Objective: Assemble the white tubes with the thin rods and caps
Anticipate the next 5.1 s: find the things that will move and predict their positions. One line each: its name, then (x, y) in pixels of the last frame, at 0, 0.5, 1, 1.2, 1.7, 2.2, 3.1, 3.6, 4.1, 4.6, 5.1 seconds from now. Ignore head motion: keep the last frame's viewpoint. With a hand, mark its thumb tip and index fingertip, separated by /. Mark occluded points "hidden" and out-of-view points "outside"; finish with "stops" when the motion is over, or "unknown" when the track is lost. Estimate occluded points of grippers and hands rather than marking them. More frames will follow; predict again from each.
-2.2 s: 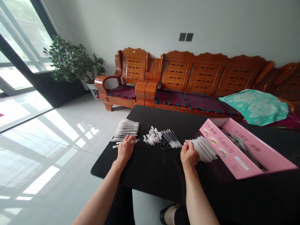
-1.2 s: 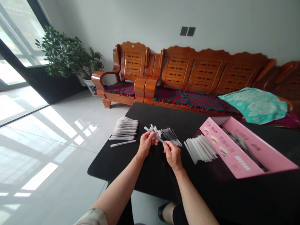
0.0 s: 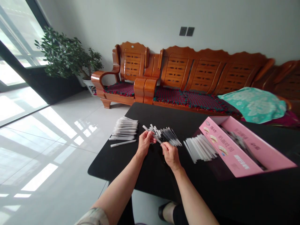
white pen tube: (152, 134) (152, 134) (152, 134) (152, 134) (152, 134) (148, 132) (140, 132) (159, 140) (162, 146) (161, 143) (161, 144)
left hand: (152, 131)/(154, 134) (153, 131)/(154, 134) (152, 131)/(154, 133) (152, 131)/(153, 134) (152, 131)/(153, 134) (149, 130)/(150, 132) (140, 128)/(141, 129) (158, 137)/(158, 136) (158, 138)/(161, 138) (156, 135)/(157, 136) (157, 136)/(158, 137)
right hand: (163, 144)/(160, 147) (162, 144)/(162, 145) (162, 144)/(161, 146) (161, 145)/(161, 144) (162, 145)/(161, 146) (168, 143)/(168, 144) (179, 143)/(178, 143) (163, 144)/(162, 146) (164, 146)/(157, 150) (161, 145)/(159, 147) (161, 145)/(158, 149)

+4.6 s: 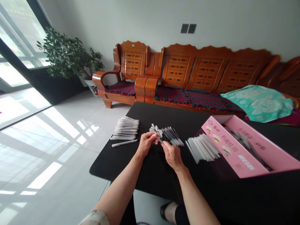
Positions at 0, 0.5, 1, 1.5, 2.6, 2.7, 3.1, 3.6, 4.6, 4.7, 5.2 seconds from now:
white pen tube: (162, 143) (162, 145) (164, 147) (166, 149) (207, 145) (206, 144) hidden hidden hidden hidden hidden
white pen tube: (124, 142) (124, 142) (124, 142) (124, 142) (124, 142) (124, 142) (124, 142) (124, 143) (159, 140) (160, 137) (158, 136)
left hand: (157, 135)/(159, 136) (158, 135)/(160, 137) (159, 137)/(161, 139) (160, 137)/(161, 139) (152, 135)/(151, 134) (152, 135)/(151, 133) (148, 134)/(150, 134) (139, 137)/(141, 136) (164, 142)/(168, 142) (163, 140)/(166, 138) (157, 133)/(159, 135)
right hand: (163, 145)/(160, 147) (163, 145)/(160, 149) (165, 145)/(159, 151) (166, 144)/(158, 148) (206, 146)/(206, 142) (203, 143)/(203, 141) (174, 150)/(175, 157) (175, 143)/(173, 146) (172, 143)/(168, 149) (172, 144)/(168, 148) (170, 144)/(166, 149)

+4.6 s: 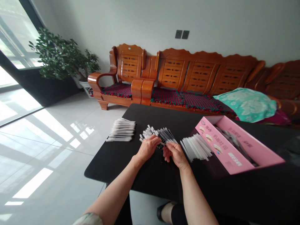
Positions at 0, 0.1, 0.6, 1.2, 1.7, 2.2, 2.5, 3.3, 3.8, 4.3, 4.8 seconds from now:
white pen tube: (154, 140) (155, 138) (153, 137) (153, 137) (152, 137) (153, 136) (153, 136) (143, 133) (136, 131) (158, 140) (161, 148)
left hand: (159, 142)/(163, 143) (158, 141)/(161, 139) (153, 134)/(155, 135) (152, 134)/(154, 136) (152, 134)/(154, 136) (152, 134)/(154, 136) (152, 134)/(154, 136) (144, 131)/(146, 132) (136, 129)/(138, 130) (155, 137)/(158, 136) (155, 137)/(157, 137)
right hand: (167, 143)/(163, 149) (167, 144)/(163, 148) (165, 144)/(161, 149) (163, 146)/(161, 149) (164, 145)/(162, 147) (163, 145)/(162, 148) (163, 145)/(161, 148) (164, 146)/(164, 146) (175, 142)/(173, 141) (168, 142)/(165, 141) (162, 146)/(156, 150)

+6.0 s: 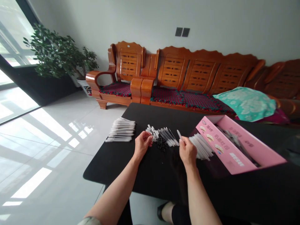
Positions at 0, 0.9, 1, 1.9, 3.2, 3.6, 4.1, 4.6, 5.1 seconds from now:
white pen tube: hidden hidden (122, 138) (147, 135) (150, 135) stops
left hand: (154, 136)/(152, 135) (143, 135)/(144, 134) (130, 136)/(132, 134) (154, 138)/(158, 138) (152, 132)/(153, 136) stops
right hand: (182, 140)/(181, 137) (180, 140)/(179, 138) (179, 141)/(178, 139) (168, 143)/(164, 140) (161, 144)/(160, 145) stops

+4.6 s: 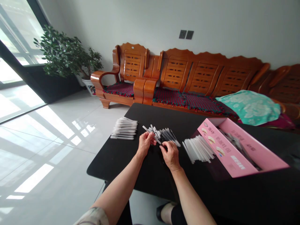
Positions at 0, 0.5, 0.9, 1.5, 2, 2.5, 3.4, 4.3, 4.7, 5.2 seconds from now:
white pen tube: (152, 134) (152, 135) (152, 135) (145, 132) (147, 132) (139, 132) (159, 143) (159, 144) (181, 141) (204, 146)
left hand: (153, 132)/(154, 136) (153, 132)/(154, 136) (153, 132)/(154, 136) (148, 130)/(150, 133) (150, 131)/(152, 134) (141, 128)/(143, 130) (155, 136)/(158, 136) (152, 133)/(154, 134) (154, 135)/(152, 134) (152, 136)/(152, 134)
right hand: (162, 145)/(161, 145) (162, 145)/(161, 145) (162, 145)/(161, 146) (171, 143)/(171, 142) (166, 143)/(164, 140) (180, 143)/(178, 143) (162, 144)/(158, 146) (162, 146)/(158, 148) (182, 141)/(181, 139) (206, 146)/(205, 144)

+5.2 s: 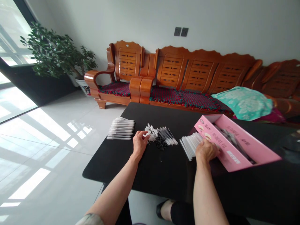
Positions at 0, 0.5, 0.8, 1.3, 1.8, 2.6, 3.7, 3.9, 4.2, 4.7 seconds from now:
white pen tube: hidden hidden hidden (120, 138) (120, 148) (138, 145) (150, 134) stops
left hand: (150, 135)/(150, 133) (148, 134)/(148, 133) (148, 135)/(148, 134) (127, 139)/(128, 138) (131, 144)/(131, 144) (146, 145)/(148, 146) (151, 133)/(153, 136) stops
right hand: (203, 143)/(202, 141) (187, 140)/(187, 137) (177, 140)/(176, 136) (177, 141)/(176, 137) (177, 141)/(176, 138) (164, 146)/(160, 142) (161, 146)/(159, 145) stops

